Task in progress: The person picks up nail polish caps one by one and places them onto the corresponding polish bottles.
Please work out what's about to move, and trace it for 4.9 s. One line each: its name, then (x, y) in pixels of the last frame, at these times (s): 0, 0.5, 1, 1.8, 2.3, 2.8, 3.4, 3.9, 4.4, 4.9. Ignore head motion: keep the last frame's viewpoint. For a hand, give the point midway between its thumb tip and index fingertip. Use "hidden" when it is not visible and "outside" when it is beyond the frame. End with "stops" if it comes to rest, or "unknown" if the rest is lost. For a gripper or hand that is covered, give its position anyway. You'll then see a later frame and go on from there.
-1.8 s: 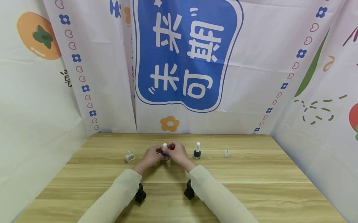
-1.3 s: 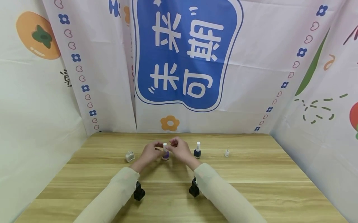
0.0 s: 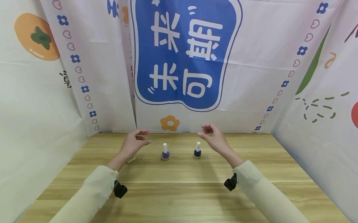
clear nail polish bottle: (131, 159) (131, 159) (131, 159) (131, 159) (130, 157) (130, 157) (130, 156) (130, 156) (129, 153) (131, 151)
white nail polish brush cap: (227, 153) (227, 153) (227, 153) (227, 153) (228, 153) (227, 153) (227, 152) (227, 152) (229, 150) (232, 148)
left hand: (145, 136) (131, 136) (123, 143) (122, 153) (123, 156) (125, 156) (126, 158) (126, 157) (126, 154) (127, 151)
right hand: (195, 130) (211, 130) (223, 134) (224, 148) (223, 151) (222, 153) (222, 153) (222, 153) (224, 152) (226, 150)

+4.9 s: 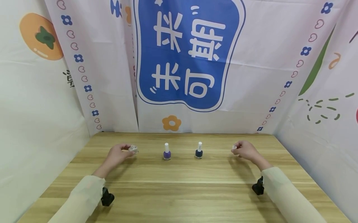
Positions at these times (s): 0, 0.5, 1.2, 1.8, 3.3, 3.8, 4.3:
clear nail polish bottle: (133, 150) (137, 150) (147, 151) (162, 156) (182, 167) (184, 168) (184, 169)
white nail polish brush cap: (234, 148) (233, 146) (226, 145) (219, 146) (198, 158) (198, 161) (197, 162)
left hand: (129, 150) (133, 150) (144, 151) (157, 156) (179, 168) stops
right hand: (228, 150) (226, 148) (219, 146) (212, 148) (190, 161) (190, 163) (189, 164)

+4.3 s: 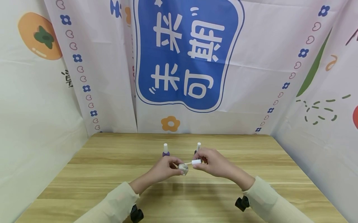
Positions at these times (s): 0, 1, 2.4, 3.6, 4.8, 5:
white nail polish brush cap: (196, 162) (191, 163) stops

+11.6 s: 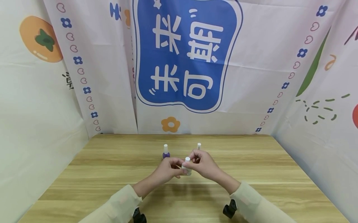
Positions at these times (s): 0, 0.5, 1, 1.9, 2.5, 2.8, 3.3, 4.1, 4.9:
left hand: (183, 169) (182, 169) (183, 170) (183, 167) (183, 167) (183, 167) (183, 166) (181, 163) (178, 163)

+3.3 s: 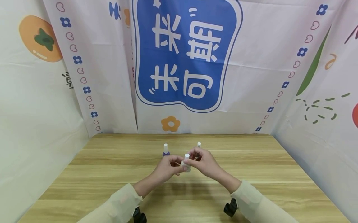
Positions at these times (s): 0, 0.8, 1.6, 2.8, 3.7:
left hand: (183, 165) (180, 162) (177, 163) (175, 165) (175, 167)
right hand: (181, 159) (180, 157) (176, 159) (175, 160) (174, 162)

